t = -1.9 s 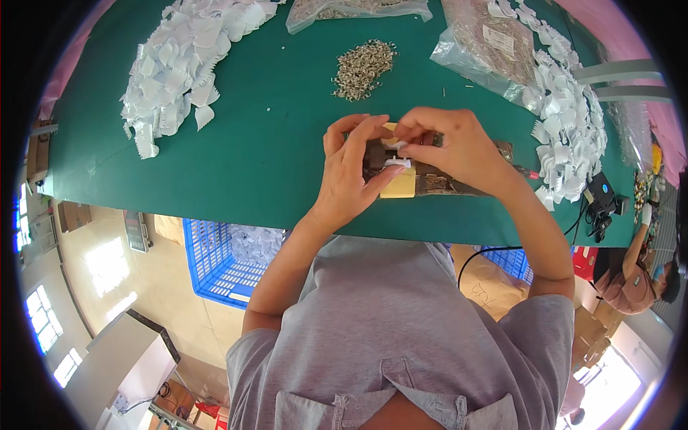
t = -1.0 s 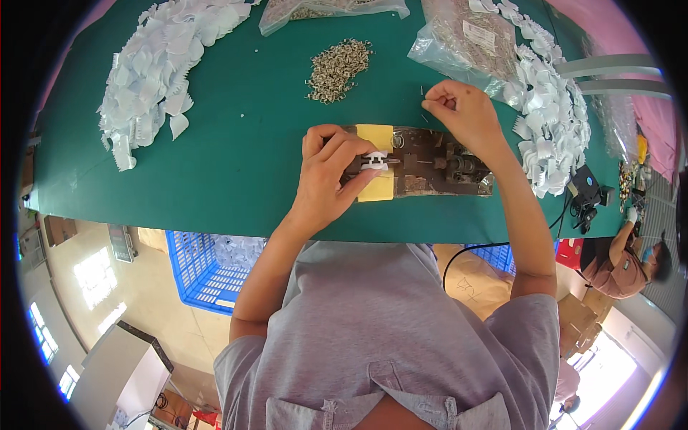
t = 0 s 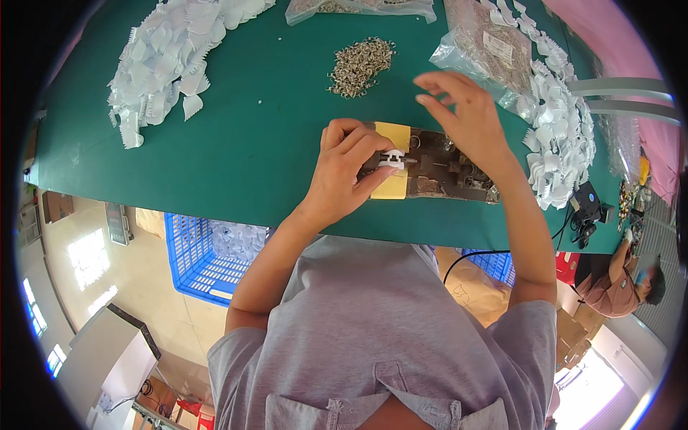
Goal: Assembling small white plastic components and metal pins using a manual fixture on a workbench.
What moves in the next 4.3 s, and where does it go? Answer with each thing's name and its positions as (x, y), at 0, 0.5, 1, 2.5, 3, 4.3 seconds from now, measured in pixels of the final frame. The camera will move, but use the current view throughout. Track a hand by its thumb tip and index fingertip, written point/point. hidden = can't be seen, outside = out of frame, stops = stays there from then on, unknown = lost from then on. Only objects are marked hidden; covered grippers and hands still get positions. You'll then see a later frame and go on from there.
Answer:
white plastic clip half: (391, 164) (395, 165) (395, 165) (393, 166) (391, 163) (364, 166)
white plastic clip half: (393, 154) (397, 154) (396, 155) (393, 156) (391, 153) (361, 154)
left hand: (387, 169)/(385, 151) (391, 170)/(391, 151) (392, 170)/(392, 150) (390, 174)/(390, 152) (394, 166)/(388, 151) (366, 164)/(357, 150)
right hand: (424, 98)/(423, 84) (381, 103)/(385, 100) (373, 102)/(375, 97) (405, 162)/(406, 158) (400, 157)/(405, 151) (572, 165)/(558, 164)

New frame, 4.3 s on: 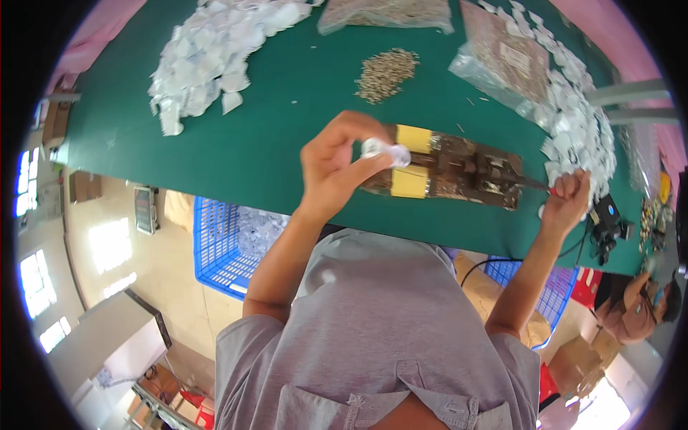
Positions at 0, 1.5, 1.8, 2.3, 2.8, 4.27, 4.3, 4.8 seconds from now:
left hand: (389, 158)/(381, 145) (406, 179)/(406, 171) (401, 183)/(412, 169) (413, 174)/(415, 163) (406, 168)/(407, 159) (411, 169)/(400, 120) stops
right hand: (589, 174)/(576, 173) (449, 151)/(452, 145) (432, 158)/(432, 148) (440, 173)/(440, 159) (455, 161)/(461, 156) (426, 145)/(423, 133) (427, 144)/(424, 133) (421, 154)/(414, 140)

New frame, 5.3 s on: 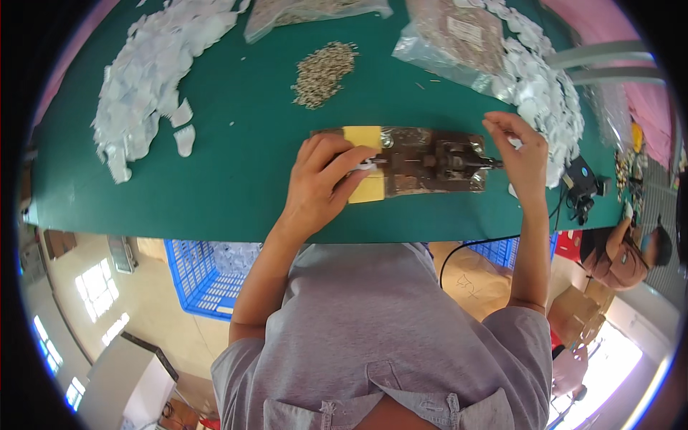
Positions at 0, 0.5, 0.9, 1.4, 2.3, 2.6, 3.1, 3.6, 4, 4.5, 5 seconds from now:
red-tipped fixture lever: (503, 163) (503, 163) (503, 163) (503, 163) (503, 163) (503, 163) (505, 162) (508, 165) (521, 165) (512, 162) (521, 168)
left hand: (361, 173)/(368, 153) (362, 173)/(371, 155) (364, 174)/(373, 155) (365, 171)/(365, 146) (366, 172)/(358, 136) (367, 172)/(361, 132) (365, 168)/(361, 156) (365, 170)/(356, 158) (364, 166)/(358, 154) (371, 170)/(360, 157) (184, 162)/(179, 141)
right hand: (489, 126)/(489, 116) (359, 96)/(357, 90) (390, 105)/(394, 101) (386, 110)/(387, 106) (373, 163)/(378, 160) (368, 160)/(376, 152) (511, 175)/(504, 156) (516, 128)/(500, 154) (561, 143)/(547, 165) (548, 147)/(540, 163) (551, 150)/(546, 161)

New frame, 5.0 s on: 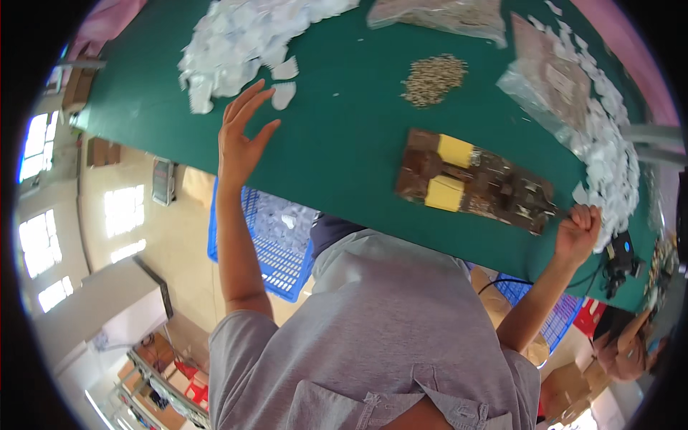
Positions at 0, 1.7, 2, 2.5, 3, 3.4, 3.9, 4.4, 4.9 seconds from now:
white plastic clip half: (283, 96) (444, 178) stops
white plastic clip half: hidden (550, 151) (534, 144) (442, 154) (436, 155) (438, 158) (439, 164) (443, 168) (445, 166)
left hand: (266, 118)/(268, 97) (427, 179)/(437, 172) (427, 181)/(437, 174) (432, 181)/(440, 168) (425, 178)/(435, 163) (431, 182)/(428, 149) (432, 180)/(438, 153) (435, 180)/(439, 165) (432, 176)/(436, 165)
right hand: (599, 208)/(592, 218) (560, 159)/(566, 155) (541, 153)/(543, 148) (455, 166)/(458, 150) (435, 160)/(433, 145) (448, 162)/(448, 156) (453, 172)/(453, 166) (564, 212)/(565, 202) (499, 120)/(502, 119)

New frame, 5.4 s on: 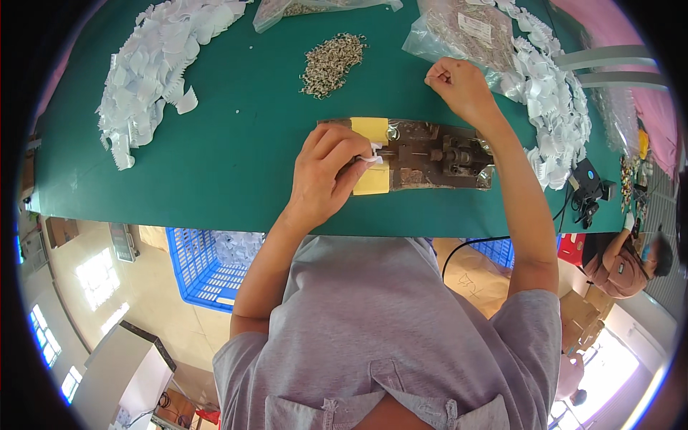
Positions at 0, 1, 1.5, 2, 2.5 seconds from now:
left hand: (365, 162)/(365, 154) (369, 163)/(367, 153) (370, 164)/(375, 144) stops
right hand: (429, 80)/(433, 79) (417, 102)/(421, 98) (396, 150)/(393, 141) (386, 107)/(384, 94) (339, 89)/(337, 85)

